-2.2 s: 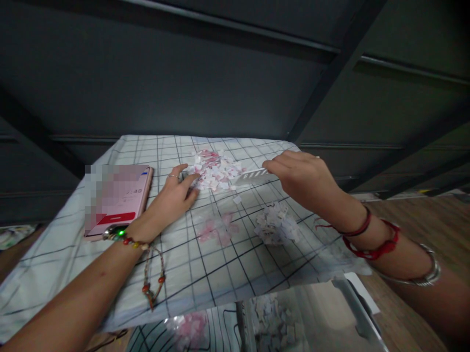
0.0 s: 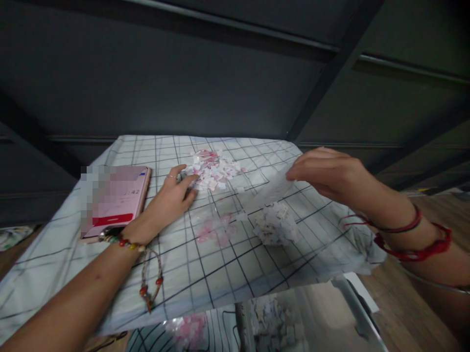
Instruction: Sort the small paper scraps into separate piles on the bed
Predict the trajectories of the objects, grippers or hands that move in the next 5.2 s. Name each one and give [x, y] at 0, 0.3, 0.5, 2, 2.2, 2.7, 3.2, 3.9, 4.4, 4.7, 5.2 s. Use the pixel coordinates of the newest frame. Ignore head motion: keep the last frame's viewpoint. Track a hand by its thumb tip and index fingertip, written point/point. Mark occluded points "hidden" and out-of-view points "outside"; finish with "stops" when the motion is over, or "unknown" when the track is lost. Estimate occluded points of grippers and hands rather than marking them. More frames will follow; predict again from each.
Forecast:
clear plastic ruler: [273, 190] [279, 193] [272, 191] [249, 176] [254, 181] [247, 186] [244, 189] [233, 187] [235, 187] [235, 185] [231, 184]
right hand: [302, 177]/[286, 186] [305, 178]/[290, 189] [302, 177]/[288, 188] [270, 167]/[261, 172] [276, 172]/[267, 180] [274, 177]/[262, 183] [269, 179]/[259, 187] [268, 182]/[246, 184] [267, 182]/[250, 186] [265, 181]/[246, 182] [259, 179]/[243, 183]

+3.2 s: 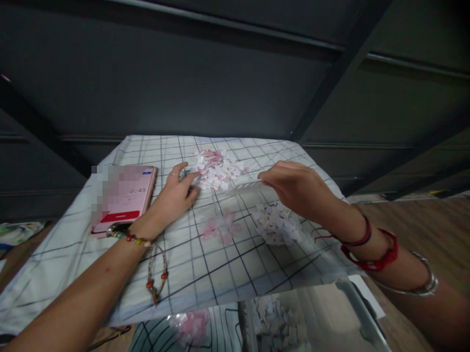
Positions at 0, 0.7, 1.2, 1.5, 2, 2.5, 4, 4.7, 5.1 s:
clear plastic ruler: [248, 188] [237, 186] [239, 186] [239, 184] [235, 182] [236, 184] [230, 184] [228, 192] [238, 193]
left hand: [199, 187]/[201, 174] [198, 188]/[200, 175] [198, 188]/[199, 175] [198, 188]/[200, 175] [197, 187]/[199, 175] [197, 187]/[200, 175] [195, 186]/[197, 173] [192, 184]/[195, 172] [190, 184]/[192, 172]
right hand: [272, 179]/[262, 186] [271, 181]/[250, 183] [271, 181]/[253, 185] [268, 180]/[249, 181] [263, 178]/[247, 181] [264, 178]/[246, 183] [255, 177]/[238, 183] [255, 183]/[237, 190] [266, 182]/[248, 188]

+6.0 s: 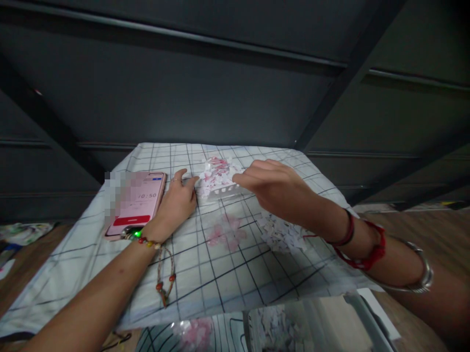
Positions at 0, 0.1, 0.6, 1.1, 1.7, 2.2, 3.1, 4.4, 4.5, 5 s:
clear plastic ruler: [227, 191] [224, 193] [236, 196] [239, 198] [255, 182] [254, 185] [268, 193] [278, 198] [285, 196] [278, 198]
right hand: [251, 181]/[238, 189] [249, 184]/[237, 192] [264, 186]/[249, 194] [265, 188]/[252, 198] [284, 172]/[267, 178] [279, 178]/[264, 186] [299, 180]/[281, 191] [316, 190]/[296, 195] [328, 186]/[301, 190] [311, 188]/[289, 194]

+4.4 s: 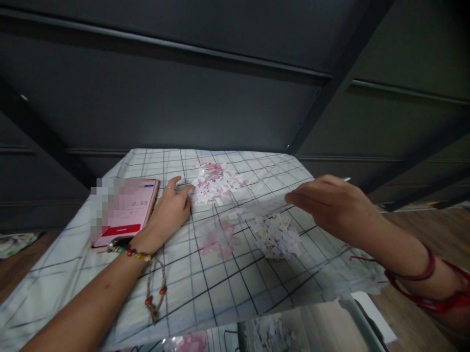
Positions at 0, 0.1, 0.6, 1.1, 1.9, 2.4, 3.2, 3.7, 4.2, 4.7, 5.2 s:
clear plastic ruler: [269, 205] [276, 203] [270, 205] [264, 203] [256, 197] [254, 200] [253, 187] [274, 205] [283, 205] [285, 206] [288, 205]
right hand: [305, 198]/[286, 202] [317, 194]/[291, 198] [301, 196]/[280, 201] [292, 194]/[276, 200] [283, 189]/[269, 196] [280, 192]/[268, 198] [283, 183]/[267, 189] [296, 199]/[284, 204] [316, 193]/[294, 201] [317, 196]/[294, 204] [321, 196]/[298, 203]

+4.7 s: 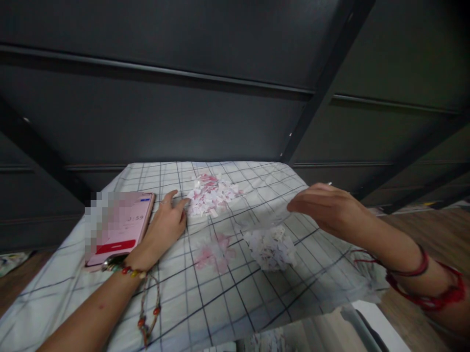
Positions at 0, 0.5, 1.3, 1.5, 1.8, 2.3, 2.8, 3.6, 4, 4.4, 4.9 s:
clear plastic ruler: [275, 217] [278, 216] [247, 194] [235, 200] [232, 206] [241, 214] [239, 209] [265, 212] [277, 212] [265, 213] [268, 207]
right hand: [303, 206]/[282, 215] [307, 206]/[287, 214] [272, 187]/[256, 192] [259, 191]/[244, 196] [252, 198]/[245, 207] [256, 208]/[260, 216] [257, 204]/[254, 211] [292, 205]/[277, 210] [315, 206]/[291, 211] [289, 208]/[279, 214] [300, 200]/[285, 210]

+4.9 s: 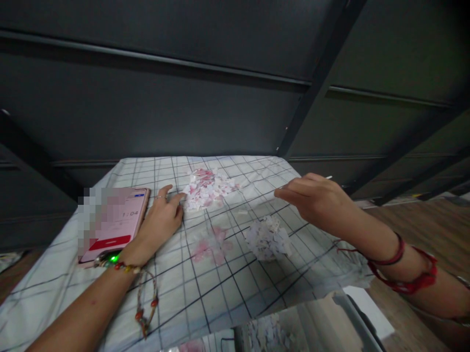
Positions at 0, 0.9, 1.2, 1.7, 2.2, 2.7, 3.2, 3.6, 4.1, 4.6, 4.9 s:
clear plastic ruler: [262, 199] [256, 201] [257, 198] [264, 206] [264, 211] [256, 215] [251, 222] [259, 200] [251, 197] [254, 195] [274, 203]
right hand: [294, 192]/[279, 202] [287, 195]/[271, 203] [289, 191]/[270, 196] [295, 197]/[276, 204] [295, 200]/[278, 209] [280, 203]/[271, 212] [276, 213]/[269, 219] [286, 192]/[273, 200] [281, 188]/[264, 196] [285, 185]/[269, 194] [300, 191]/[284, 201]

